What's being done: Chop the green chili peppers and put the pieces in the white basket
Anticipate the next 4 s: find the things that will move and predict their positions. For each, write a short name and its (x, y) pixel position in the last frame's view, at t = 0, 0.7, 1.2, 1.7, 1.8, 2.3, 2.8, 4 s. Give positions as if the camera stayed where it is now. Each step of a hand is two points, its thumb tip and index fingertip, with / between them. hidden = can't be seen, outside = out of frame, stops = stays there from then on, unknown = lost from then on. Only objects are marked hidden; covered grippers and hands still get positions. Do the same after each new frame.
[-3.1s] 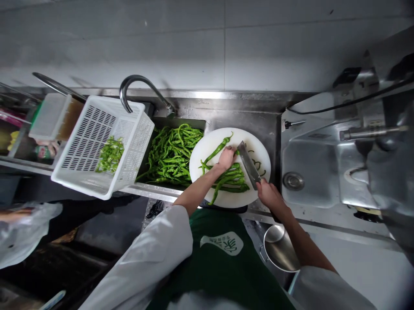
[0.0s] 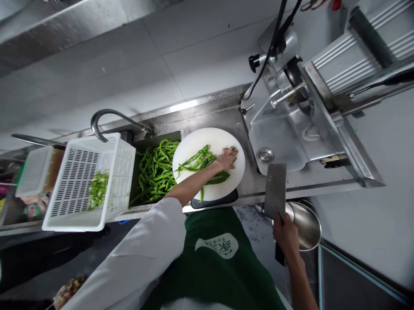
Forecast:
steel cleaver: (276, 196) (263, 184) (248, 170) (242, 173) (241, 172) (241, 170) stops
handful of pepper stem ends: (233, 152) (211, 140) (134, 236) (154, 237) hidden hidden hidden hidden
left hand: (233, 168)/(238, 153) (215, 145)/(215, 143) (137, 229)/(133, 233) unknown
right hand: (276, 215)/(274, 219) (267, 202)/(267, 206) (254, 185)/(259, 187) (248, 186)/(253, 186) stops

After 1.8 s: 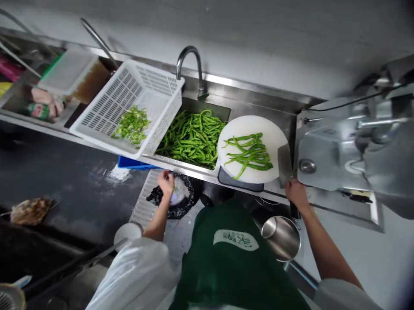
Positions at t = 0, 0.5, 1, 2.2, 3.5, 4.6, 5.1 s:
left hand: (172, 174)/(173, 172) (250, 158)/(249, 155) (256, 179)/(254, 181) (257, 142)/(254, 137) (257, 144)/(257, 141) (270, 157)/(270, 145) (271, 156)/(270, 145)
right hand: (287, 183)/(289, 184) (288, 184)/(286, 185) (292, 183)/(289, 186) (289, 183)/(287, 186) (288, 182)/(285, 184) (289, 184)/(289, 189) (284, 178)/(279, 186)

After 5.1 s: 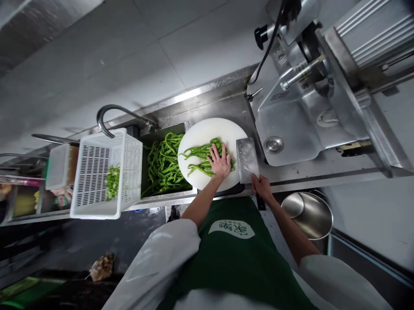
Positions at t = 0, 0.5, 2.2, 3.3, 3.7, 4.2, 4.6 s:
steel cleaver: (248, 163) (243, 160) (239, 162) (235, 169) (233, 169) (228, 169) (227, 169)
bunch of green chili peppers: (213, 159) (211, 159) (215, 164) (219, 167) stops
left hand: (229, 156)/(224, 145) (232, 156)/(221, 145) (225, 162)/(218, 149) (225, 168)/(217, 154) (225, 167)/(217, 153) (216, 166)/(212, 152) (215, 166)/(212, 152)
right hand: (250, 173)/(252, 181) (245, 171)/(247, 179) (241, 175)/(246, 182) (238, 183)/(242, 189) (234, 182)/(239, 189) (230, 186)/(233, 193) (226, 187)/(229, 196)

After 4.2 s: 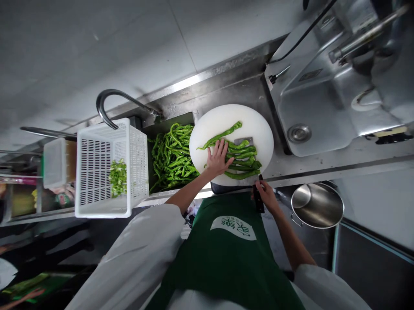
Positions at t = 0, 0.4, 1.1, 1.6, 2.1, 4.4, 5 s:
steel cleaver: (248, 161) (246, 161) (241, 162) (238, 163) (235, 163) (227, 160) (236, 163)
bunch of green chili peppers: (236, 159) (235, 159) (234, 160) (234, 162) (232, 162) (228, 151) (228, 146)
left hand: (235, 157)/(229, 142) (233, 158)/(229, 143) (225, 156)/(221, 142) (226, 158)/(221, 144) (223, 158)/(218, 143) (215, 155)/(212, 143) (220, 165)/(219, 152)
right hand: (252, 180)/(254, 186) (246, 180)/(249, 189) (241, 181)/(246, 190) (237, 182)/(243, 191) (235, 183)/(237, 191) (228, 171)/(232, 179) (243, 171)/(250, 174)

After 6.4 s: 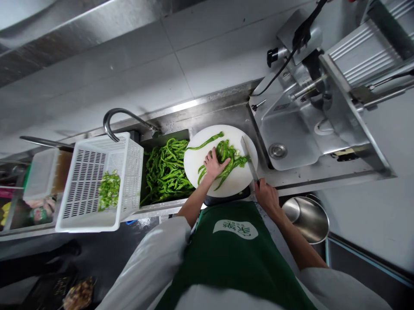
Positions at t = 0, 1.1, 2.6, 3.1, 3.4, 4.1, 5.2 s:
steel cleaver: (250, 162) (255, 156) (255, 190) (251, 194) (253, 193) (249, 192) (237, 193)
long green chili pepper: (206, 142) (208, 137) (229, 186) (228, 187) (234, 185) (236, 182) (232, 176)
left hand: (230, 161)/(216, 148) (209, 143)/(212, 138) (231, 172)/(226, 160) (226, 173)/(220, 162) (230, 173)/(225, 162) (225, 173)/(220, 162) (217, 173)/(212, 163)
right hand: (256, 184)/(259, 185) (263, 170)/(265, 171) (266, 202)/(273, 208) (260, 203)/(267, 209) (262, 204)/(269, 209) (258, 205)/(265, 210) (243, 205)/(250, 211)

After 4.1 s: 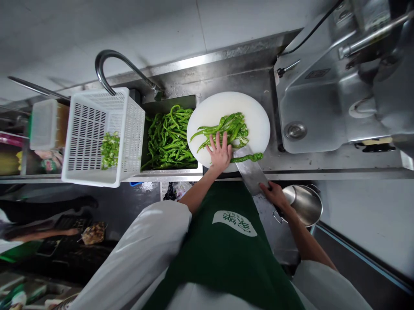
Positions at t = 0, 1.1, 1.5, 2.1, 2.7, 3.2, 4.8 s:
steel cleaver: (252, 171) (239, 171) (235, 170) (229, 170) (228, 170) (297, 191) hidden
long green chili pepper: (241, 158) (237, 152) (238, 150) (237, 149) stops
left hand: (230, 147)/(226, 134) (221, 146)/(217, 135) (223, 144)/(220, 134) (222, 146)/(220, 136) (219, 144)/(218, 135) (245, 181)/(248, 179) (169, 156)/(169, 155)
right hand: (259, 184)/(265, 191) (244, 182)/(249, 189) (238, 184)/(241, 192) (229, 184)/(230, 189) (230, 185)/(231, 190) (292, 209)/(294, 221) unknown

